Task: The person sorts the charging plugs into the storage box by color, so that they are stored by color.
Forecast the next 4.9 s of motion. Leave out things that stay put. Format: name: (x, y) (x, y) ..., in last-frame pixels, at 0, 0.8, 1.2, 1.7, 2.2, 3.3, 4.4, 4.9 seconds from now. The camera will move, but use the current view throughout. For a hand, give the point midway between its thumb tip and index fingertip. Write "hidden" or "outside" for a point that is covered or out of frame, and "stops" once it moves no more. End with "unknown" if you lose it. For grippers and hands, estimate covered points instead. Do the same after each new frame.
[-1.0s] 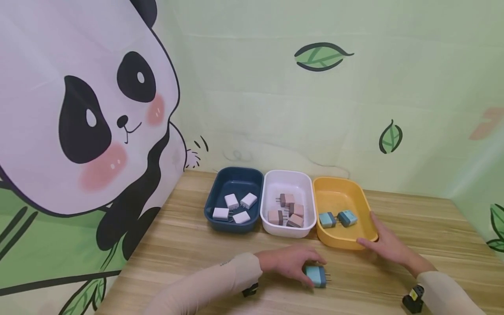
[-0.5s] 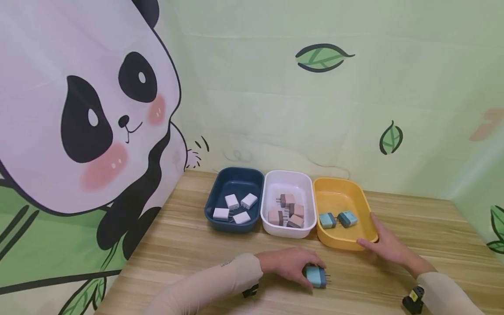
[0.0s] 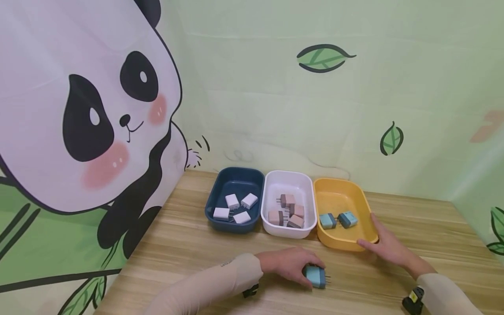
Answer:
light blue charging plug: (316, 277) (313, 271) (315, 264) (322, 256) (325, 243) (330, 224) (335, 225) (336, 226)
left hand: (311, 268) (308, 262) (310, 256) (316, 248) (319, 235) (323, 218) (329, 219) (330, 221)

